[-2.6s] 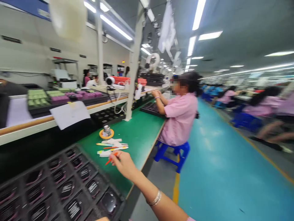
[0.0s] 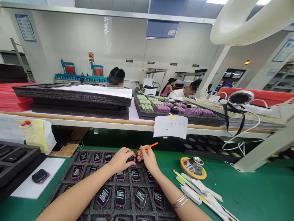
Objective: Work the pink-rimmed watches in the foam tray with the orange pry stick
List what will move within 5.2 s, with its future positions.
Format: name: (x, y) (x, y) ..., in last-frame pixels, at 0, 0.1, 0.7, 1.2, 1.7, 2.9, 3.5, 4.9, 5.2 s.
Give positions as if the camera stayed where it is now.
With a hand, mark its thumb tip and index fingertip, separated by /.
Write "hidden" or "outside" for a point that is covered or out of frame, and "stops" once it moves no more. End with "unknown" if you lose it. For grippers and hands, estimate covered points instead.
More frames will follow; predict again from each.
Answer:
orange pry stick: (148, 147) (146, 150) (146, 150) (137, 148) (133, 150) (131, 149) (121, 149) (107, 149) (109, 147)
pink-rimmed watch: (109, 158) (109, 158) (109, 158) (109, 158) hidden (104, 161) (105, 158) hidden hidden
left hand: (137, 162)/(136, 157) (137, 161)/(135, 155) (136, 161)/(133, 155) (123, 163)/(122, 159) (123, 160)/(122, 152) (111, 164)/(111, 158) (111, 159)/(110, 152) (98, 162)/(96, 154) (89, 161)/(87, 158)
right hand: (137, 147)/(137, 146) (136, 148)/(135, 147) (135, 151)/(135, 150) (128, 148)/(127, 146) (124, 150)/(124, 148) (121, 148)/(121, 147) (111, 150)/(111, 149) (98, 151)/(98, 150) (98, 149)/(99, 148)

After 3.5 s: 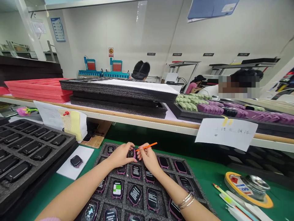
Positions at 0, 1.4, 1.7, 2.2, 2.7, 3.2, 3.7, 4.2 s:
orange pry stick: (147, 147) (133, 145) (134, 143) (121, 141) (120, 142) (123, 153) (118, 155) (124, 152)
pink-rimmed watch: (106, 164) (106, 164) (106, 164) (106, 164) (106, 164) (101, 168) (101, 165) (103, 165)
left hand: (137, 156)/(136, 149) (125, 157)/(122, 148) (116, 154)/(113, 151) (111, 153)/(111, 146) (111, 153)/(111, 144) (106, 173)/(107, 165) (105, 171)/(105, 158) (108, 170)/(110, 161)
right hand: (137, 146)/(136, 145) (123, 145)/(123, 144) (124, 144)/(124, 142) (112, 141)/(112, 139) (112, 142)/(112, 141) (113, 152)/(112, 152) (109, 156)/(108, 156) (115, 152)/(114, 151)

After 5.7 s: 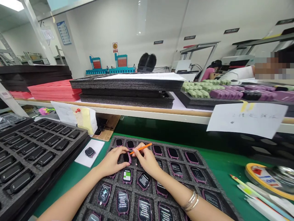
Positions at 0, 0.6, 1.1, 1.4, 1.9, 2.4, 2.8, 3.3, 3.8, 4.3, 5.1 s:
orange pry stick: (142, 149) (161, 148) (159, 151) (158, 152) (165, 148) (179, 155) (176, 157) (175, 156) (201, 155) (197, 160) (196, 160)
left hand: (128, 163)/(129, 151) (150, 168)/(150, 162) (145, 168)/(145, 163) (144, 168)/(144, 155) (151, 165)/(153, 155) (162, 174)/(165, 165) (161, 171)/(160, 156) (160, 171)/(159, 156) (186, 186)/(187, 174) (182, 177)/(183, 169) (180, 175)/(178, 161)
right hand: (131, 149)/(131, 148) (151, 145)/(149, 143) (148, 150)/(147, 150) (147, 151)/(146, 152) (154, 147)/(153, 146) (167, 152)/(163, 151) (165, 155)/(163, 156) (163, 155)/(161, 154) (187, 150)/(183, 148) (184, 155)/(181, 154) (183, 158)/(180, 158)

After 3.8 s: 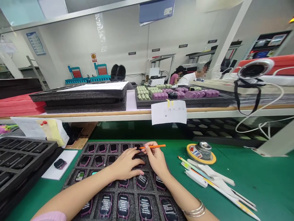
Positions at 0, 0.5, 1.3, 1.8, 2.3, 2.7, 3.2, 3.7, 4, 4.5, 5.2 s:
orange pry stick: (153, 147) (152, 151) (151, 152) (171, 148) (168, 150) (166, 151) (181, 160) (175, 167) (176, 167) (172, 161) (156, 166)
left hand: (143, 174)/(144, 164) (142, 168)/(142, 161) (141, 167)/(140, 156) (162, 173)/(160, 163) (158, 168)/(156, 158) (159, 169)/(155, 155) (163, 187)/(164, 178) (161, 191)/(157, 171) (164, 196)/(156, 176) (145, 190)/(144, 180) (147, 193)/(141, 170)
right hand: (143, 144)/(142, 143) (142, 149)/(142, 149) (141, 152)/(141, 152) (161, 144)/(159, 145) (157, 148)/(156, 149) (155, 149)/(155, 149) (168, 155)/(165, 156) (164, 164)/(161, 168) (163, 165)/(162, 172) (160, 159)/(160, 165) (146, 166)/(147, 172)

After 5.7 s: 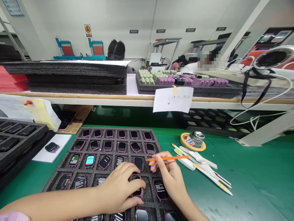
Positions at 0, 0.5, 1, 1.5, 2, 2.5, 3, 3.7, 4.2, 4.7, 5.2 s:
orange pry stick: (168, 158) (162, 180) (161, 181) (199, 184) (188, 182) (186, 183) (236, 220) outside outside outside outside
pink-rimmed watch: (171, 217) (171, 217) (171, 217) (171, 217) (171, 217) (171, 217) outside outside outside outside outside
pink-rimmed watch: (142, 215) (142, 215) (142, 215) (142, 215) (142, 215) (142, 215) hidden hidden hidden (143, 220) outside
left hand: (143, 205)/(143, 187) (141, 202)/(141, 182) (140, 200)/(139, 180) (174, 219)/(167, 191) (160, 201)/(163, 188) (159, 199)/(160, 181) outside outside/(177, 218) outside outside outside
right hand: (156, 156)/(153, 160) (150, 179)/(147, 185) (149, 178)/(148, 188) (182, 173)/(175, 174) (175, 176)/(171, 186) (171, 177)/(169, 187) (211, 201)/(200, 204) outside outside outside (160, 219)/outside

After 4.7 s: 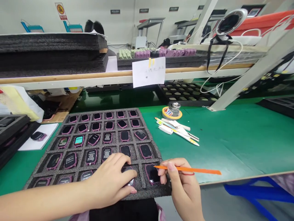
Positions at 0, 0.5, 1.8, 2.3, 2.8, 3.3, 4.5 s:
orange pry stick: (187, 169) (152, 170) (143, 142) (120, 124) (117, 125) (119, 129) (124, 137)
left hand: (132, 188)/(133, 176) (129, 187)/(129, 180) (113, 147)/(113, 141) (108, 144)/(108, 137) (109, 144)/(108, 132) (107, 164)/(109, 156) (110, 198)/(113, 181)
right hand: (168, 162)/(163, 169) (139, 167)/(135, 175) (128, 142)/(129, 149) (110, 124)/(110, 129) (105, 127)/(111, 132) (105, 132)/(111, 135) (110, 138)/(116, 143)

